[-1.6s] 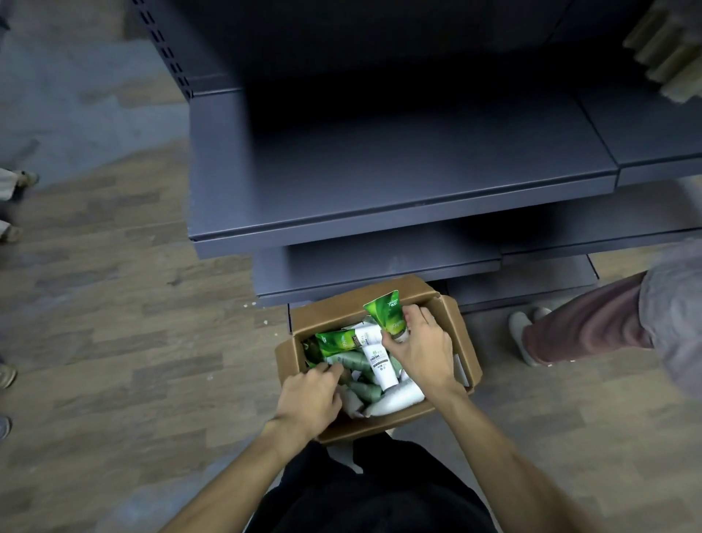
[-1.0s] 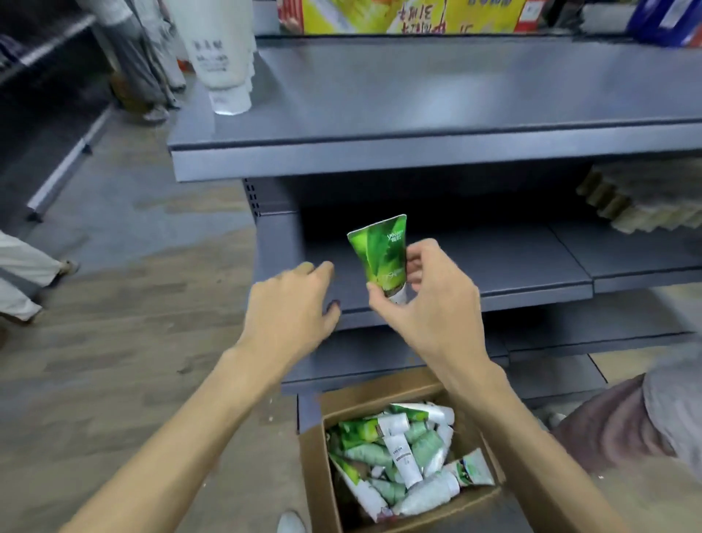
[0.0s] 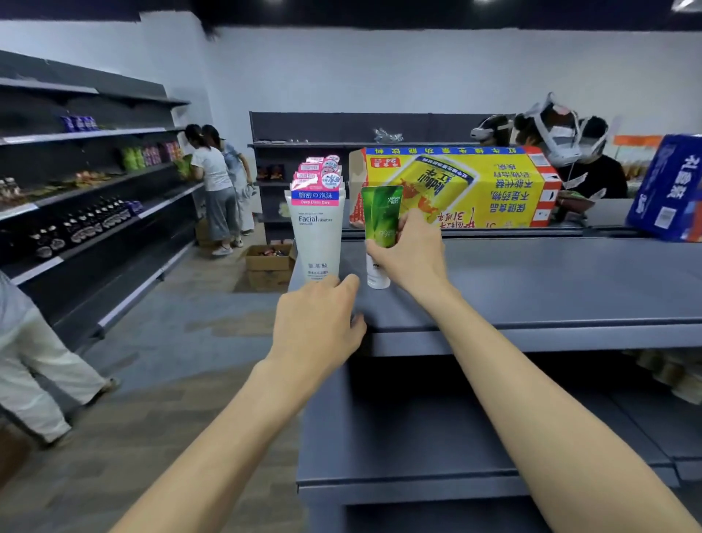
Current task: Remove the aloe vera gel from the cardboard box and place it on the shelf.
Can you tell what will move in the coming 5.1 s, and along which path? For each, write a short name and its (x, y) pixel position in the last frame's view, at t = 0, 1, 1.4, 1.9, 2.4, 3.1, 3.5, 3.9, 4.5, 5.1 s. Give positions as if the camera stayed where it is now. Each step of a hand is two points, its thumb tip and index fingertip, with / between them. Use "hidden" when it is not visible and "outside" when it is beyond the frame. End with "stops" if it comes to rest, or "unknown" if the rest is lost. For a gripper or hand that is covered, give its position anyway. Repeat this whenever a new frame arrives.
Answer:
green aloe vera gel tube: (381, 231) (360, 200) (360, 198) (364, 199) (373, 196) stops
left hand: (358, 308)/(344, 300) (353, 319)/(336, 312) (354, 309)/(335, 308) (360, 311)/(342, 305) (405, 297)/(386, 285) (480, 416)/(460, 400) outside outside outside outside
right hand: (368, 240)/(396, 231) (352, 210)/(378, 196) (351, 208)/(378, 194) (354, 214)/(383, 194) (395, 203)/(420, 187) (502, 387)/(514, 369) outside outside outside outside

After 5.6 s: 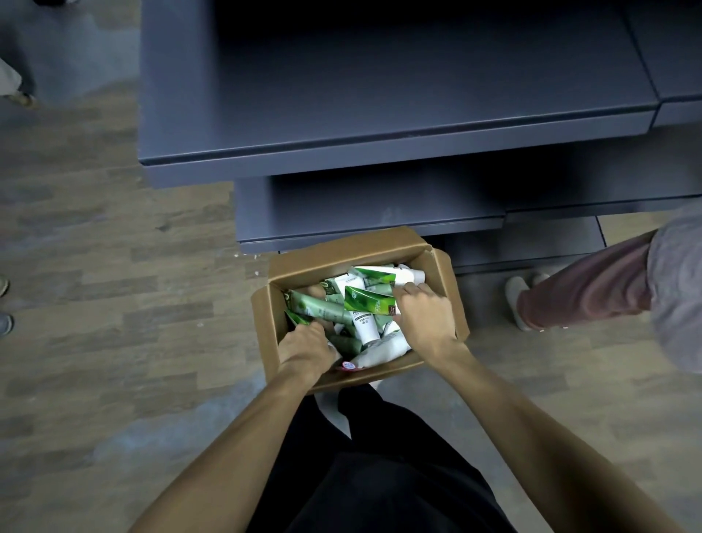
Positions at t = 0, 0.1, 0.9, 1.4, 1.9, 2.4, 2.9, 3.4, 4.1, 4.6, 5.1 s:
green aloe vera gel tube: (373, 301) (374, 300) (361, 214) hidden hidden hidden hidden hidden hidden hidden hidden
left hand: (328, 342)/(312, 331) (330, 344)/(312, 331) (330, 247)/(317, 240) unknown
right hand: (405, 315)/(400, 297) (405, 314)/(400, 296) (373, 248)/(388, 221) unknown

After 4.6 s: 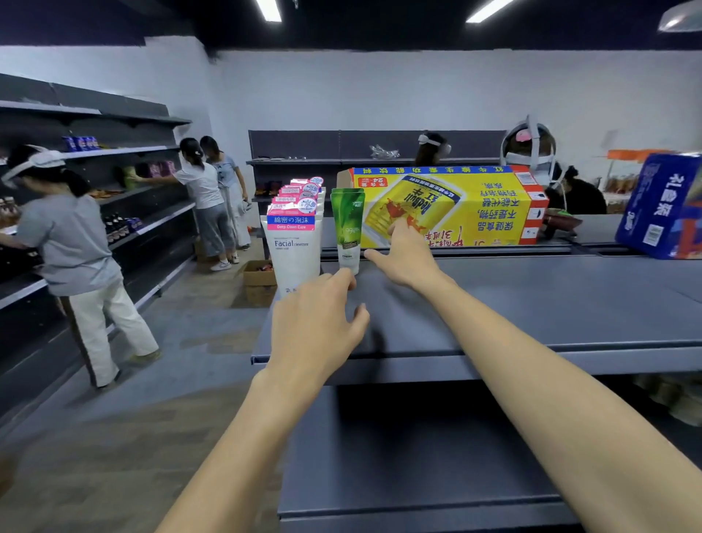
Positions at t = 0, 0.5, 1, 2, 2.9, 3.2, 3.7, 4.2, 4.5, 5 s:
green aloe vera gel tube: outside outside outside outside outside (446, 497) (434, 296) (403, 279) (390, 266) (375, 253)
left hand: (363, 299)/(352, 284) (435, 398)/(423, 381) outside outside outside (435, 511)/(421, 480) (419, 319)/(408, 295) (394, 294)/(390, 285) (386, 281)/(383, 272) (373, 267)/(368, 259)
right hand: (365, 251)/(392, 233) (454, 370)/(462, 348) outside outside outside (431, 518)/(425, 484) (405, 352)/(411, 304) (428, 319)/(444, 270) (426, 312)/(436, 273) (423, 305)/(430, 271)

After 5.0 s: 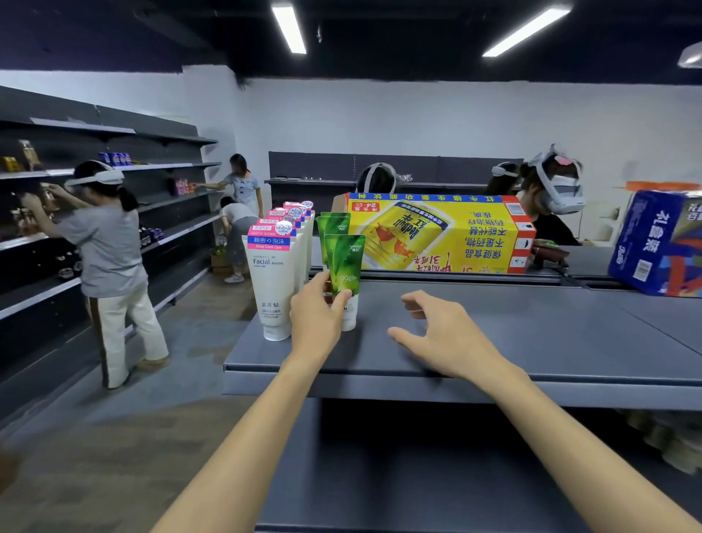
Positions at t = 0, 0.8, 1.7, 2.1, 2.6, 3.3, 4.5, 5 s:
green aloe vera gel tube: (344, 276) (339, 259) (337, 256) stops
left hand: (348, 289)/(344, 281) (341, 285)/(322, 270) (339, 278)/(321, 267) (340, 286)/(319, 272) (357, 326)/(349, 307) outside outside outside
right hand: (390, 327)/(402, 296) (393, 326)/(401, 297) (396, 325)/(405, 292) (393, 329)/(402, 297) (401, 339)/(413, 310) outside outside outside

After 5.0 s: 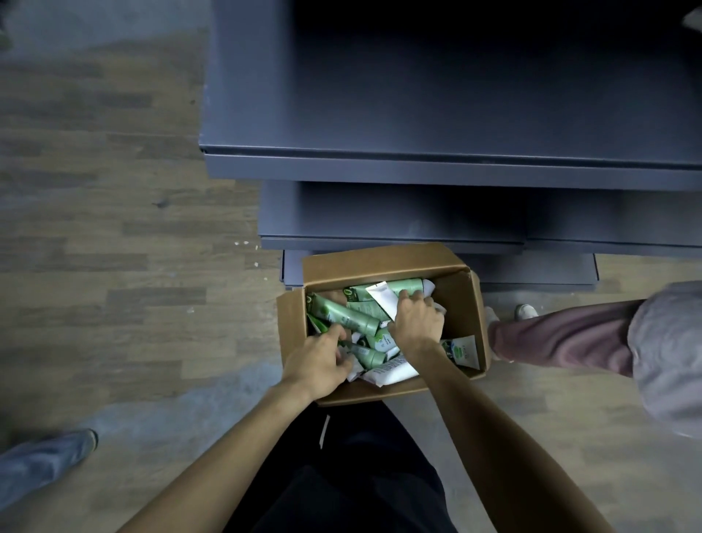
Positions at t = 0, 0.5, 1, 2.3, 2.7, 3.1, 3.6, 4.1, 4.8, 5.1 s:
green aloe vera gel tube: (389, 302) (394, 303) (428, 215) hidden hidden hidden hidden hidden hidden hidden
left hand: (352, 353)/(348, 333) (352, 337)/(347, 316) (358, 212)/(357, 186) unknown
right hand: (393, 323)/(408, 303) (399, 314)/(404, 298) (422, 227)/(430, 171) unknown

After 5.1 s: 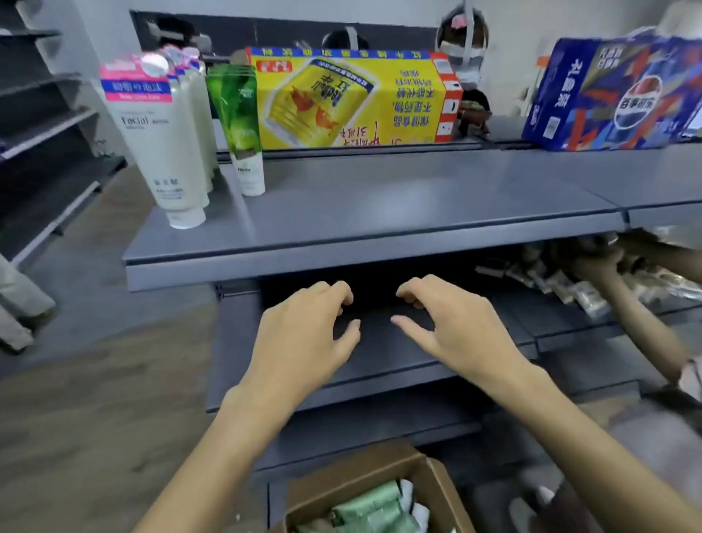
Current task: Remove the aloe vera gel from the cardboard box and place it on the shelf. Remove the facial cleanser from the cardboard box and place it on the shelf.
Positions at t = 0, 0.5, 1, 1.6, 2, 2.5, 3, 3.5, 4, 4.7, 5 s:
white facial cleanser tube with pink top: hidden outside outside outside outside (358, 481) (320, 365) (158, 132) (116, 150) (110, 146) (107, 147)
left hand: (359, 314)/(352, 297) (343, 495)/(333, 483) outside outside outside outside/(321, 529) (284, 389)/(275, 373) (167, 226)/(154, 198) (126, 225)/(109, 202) (136, 219)/(122, 196) (132, 224)/(118, 201)
right hand: (394, 316)/(398, 293) (400, 510)/(399, 487) outside outside outside (364, 506)/(371, 476) (326, 386)/(329, 351) (196, 192)/(212, 141) (152, 186)/(169, 153) (151, 180)/(169, 150) (148, 186)/(168, 149)

